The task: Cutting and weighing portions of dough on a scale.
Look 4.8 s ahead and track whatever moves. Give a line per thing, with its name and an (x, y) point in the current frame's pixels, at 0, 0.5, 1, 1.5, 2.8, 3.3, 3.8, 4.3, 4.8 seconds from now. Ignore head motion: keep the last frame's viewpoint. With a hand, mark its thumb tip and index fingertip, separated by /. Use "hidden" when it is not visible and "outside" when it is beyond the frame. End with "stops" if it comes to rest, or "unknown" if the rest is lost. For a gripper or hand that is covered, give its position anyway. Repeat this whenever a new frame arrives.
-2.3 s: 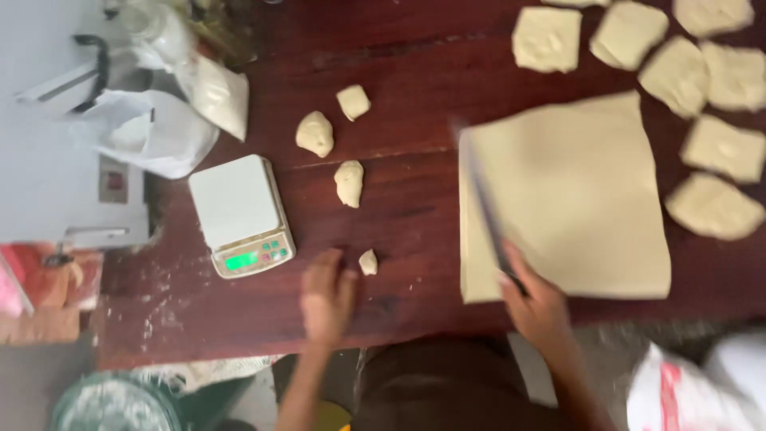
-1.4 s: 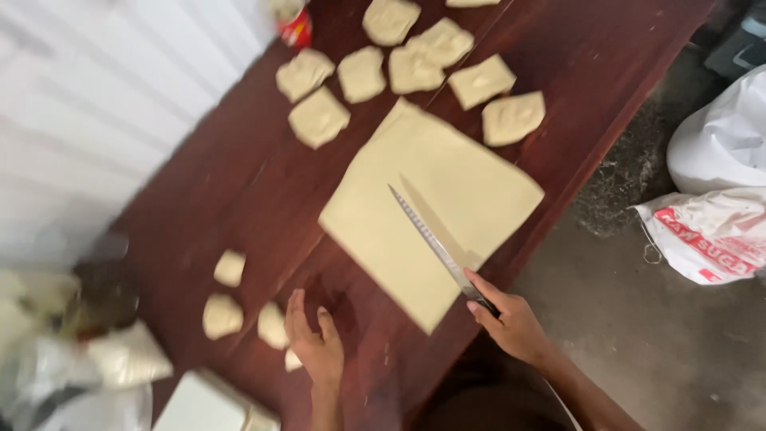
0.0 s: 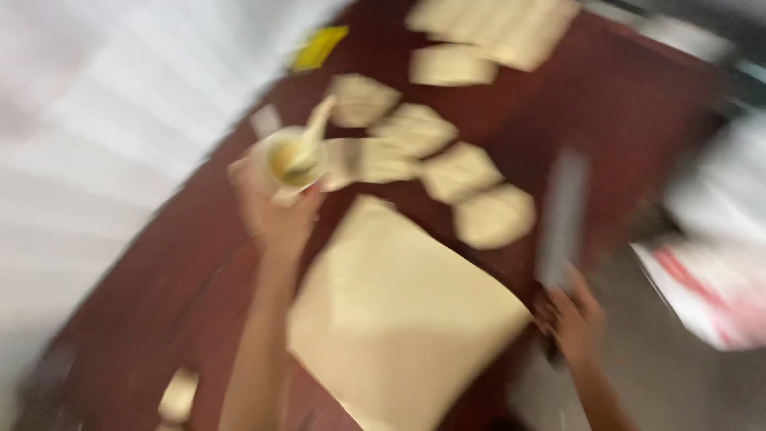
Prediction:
chef's knife with black handle: (560, 245) (674, 430) outside outside outside outside (459, 400) (547, 415) (463, 406)
red and white mug with a brush in it: (293, 162) (583, 387) outside hidden hidden hidden hidden hidden hidden
right hand: (554, 291)/(556, 266) outside outside outside outside outside (462, 419)/(462, 416) outside outside

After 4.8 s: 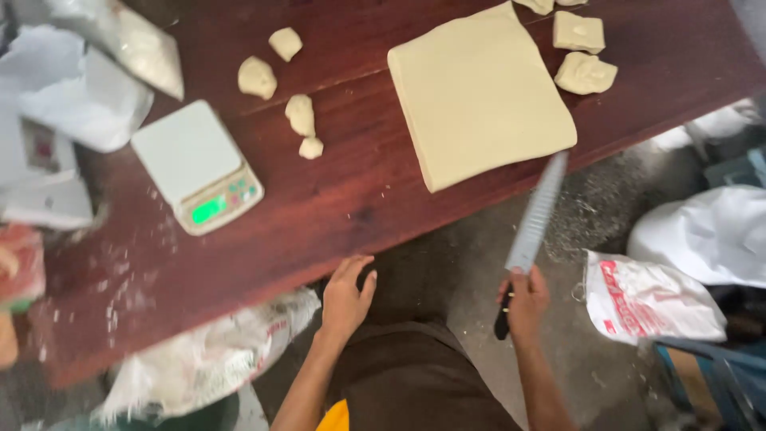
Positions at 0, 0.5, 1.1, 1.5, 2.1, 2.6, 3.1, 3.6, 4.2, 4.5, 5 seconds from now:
chef's knife with black handle: (530, 239) (544, 187) (490, 65) (461, 15) (509, 180) (539, 198) (542, 106) (521, 110) stops
oblong dough scrap: (300, 115) (332, 94) (323, 85) stops
long dough strip: hidden hidden hidden hidden (472, 98) (472, 98) (472, 98) (469, 110) (448, 132) (456, 121) (466, 119)
left hand: (374, 277)/(371, 260) (357, 109)/(327, 75) (407, 47)/(400, 22) (457, 55)/(449, 45) (455, 67)/(444, 31) (451, 85)/(434, 45) (446, 68)/(432, 41) (459, 76)/(440, 61) (448, 111)/(446, 82) (430, 92)/(426, 79) (444, 99)/(444, 69)
right hand: (520, 271)/(514, 271) (525, 228)/(519, 231) (494, 122)/(499, 104) (471, 85)/(480, 46) (521, 234)/(529, 195) (529, 248)/(552, 226) (536, 174)/(540, 181) (441, 199)/(447, 217) (450, 177)/(464, 198) (458, 182)/(470, 193) (453, 168)/(469, 168)

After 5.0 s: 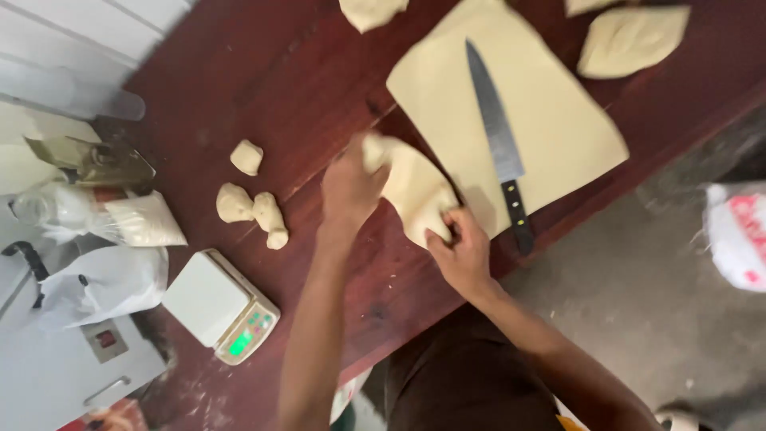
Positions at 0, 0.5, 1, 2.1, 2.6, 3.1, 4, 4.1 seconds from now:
chef's knife with black handle: (502, 146) (502, 146) (502, 146) (477, 105) (389, 274) (370, 296) (488, 342) (445, 352)
long dough strip: (413, 188) (335, 321) (377, 311) (391, 262) stops
square dough portion: hidden hidden hidden hidden hidden hidden (334, 318) (266, 321)
left hand: (383, 162)/(367, 131) (308, 374)/(292, 366) (339, 336)/(319, 337) (374, 318)/(330, 299) (331, 292)/(316, 275) (350, 274)/(337, 268) (323, 329)/(309, 322) (239, 326)/(228, 316)
right hand: (429, 227)/(447, 220) (431, 238)/(420, 216) (419, 251)/(438, 240) (518, 165)/(507, 161) (416, 329)/(423, 325) (421, 348)/(396, 323) (510, 403)/(511, 348) (474, 410)/(471, 357)

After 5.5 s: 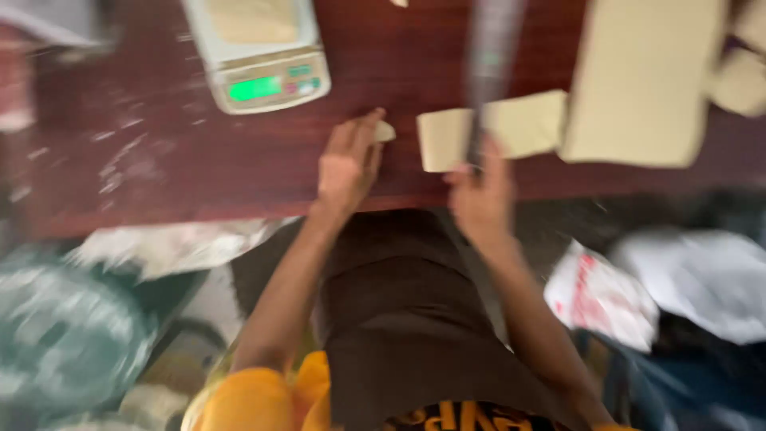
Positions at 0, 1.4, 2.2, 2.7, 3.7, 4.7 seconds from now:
chef's knife with black handle: (486, 78) (492, 197) (434, 192) (442, 197) (446, 191) (433, 181)
tiny dough scrap: (382, 131) outside outside outside hidden hidden
left hand: (375, 147)/(375, 118) (421, 151)/(415, 119) (422, 135)/(428, 116) (427, 136)/(431, 122) (417, 139)/(419, 121) (421, 146)/(420, 134)
right hand: (463, 166)/(478, 134) (486, 245)/(503, 207) (423, 232)/(443, 203) (433, 234)/(456, 202) (445, 241)/(463, 202) (432, 234)/(447, 196)

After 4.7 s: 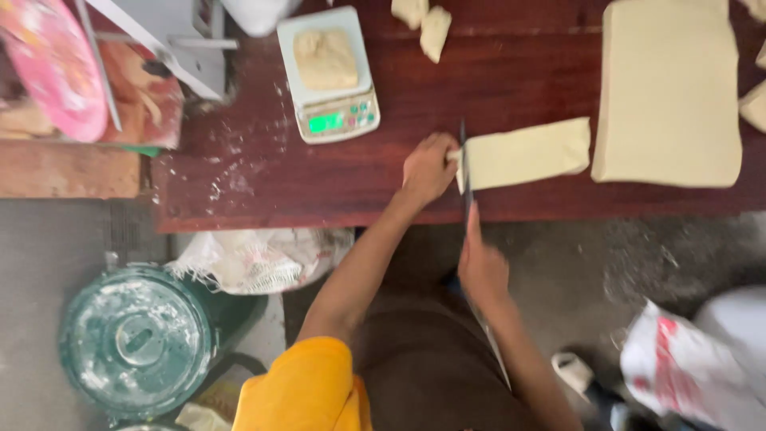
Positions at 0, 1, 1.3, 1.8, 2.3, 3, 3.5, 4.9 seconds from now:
chef's knife with black handle: (466, 192) (492, 234) (520, 228) (488, 207) (469, 216) (471, 212) (455, 229) (449, 224)
left hand: (455, 163)/(453, 152) (397, 147)/(398, 140) (467, 209)/(456, 192) (454, 196)/(453, 187) (449, 188)/(444, 178) (457, 194)/(453, 187) (411, 184)/(411, 176) (383, 151)/(382, 151)
right hand: (465, 243)/(478, 205) (477, 281)/(499, 253) (504, 275)/(527, 244) (494, 264)/(503, 229) (472, 259)/(479, 224) (480, 263)/(483, 229) (460, 263)/(464, 230) (455, 264)/(460, 231)

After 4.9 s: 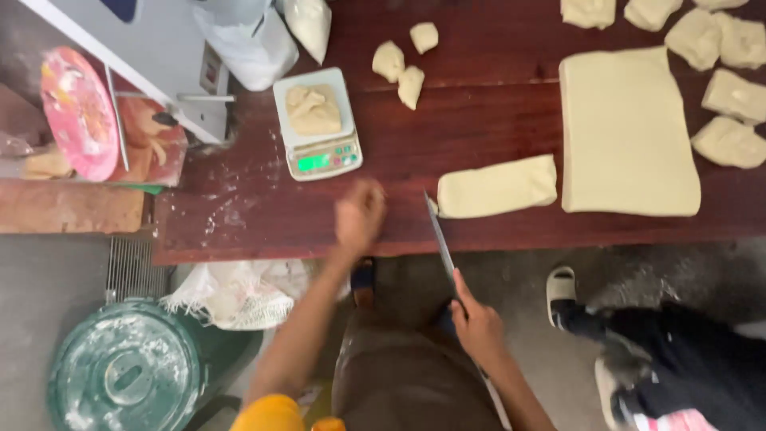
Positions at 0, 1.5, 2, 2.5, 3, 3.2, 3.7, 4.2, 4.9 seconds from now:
chef's knife with black handle: (445, 257) (497, 204) (611, 262) (492, 207) (475, 206) (487, 206) (481, 177) (486, 267) (509, 246)
square dough portion: (314, 110) hidden (561, 18) (542, 48) stops
right hand: (453, 297)/(456, 263) (507, 263)/(505, 226) (598, 299)/(616, 280) (495, 251)/(507, 220) (475, 258)/(487, 226) (481, 258)/(492, 228) (485, 239)/(490, 197) (498, 329)/(503, 295) (518, 305)/(523, 278)

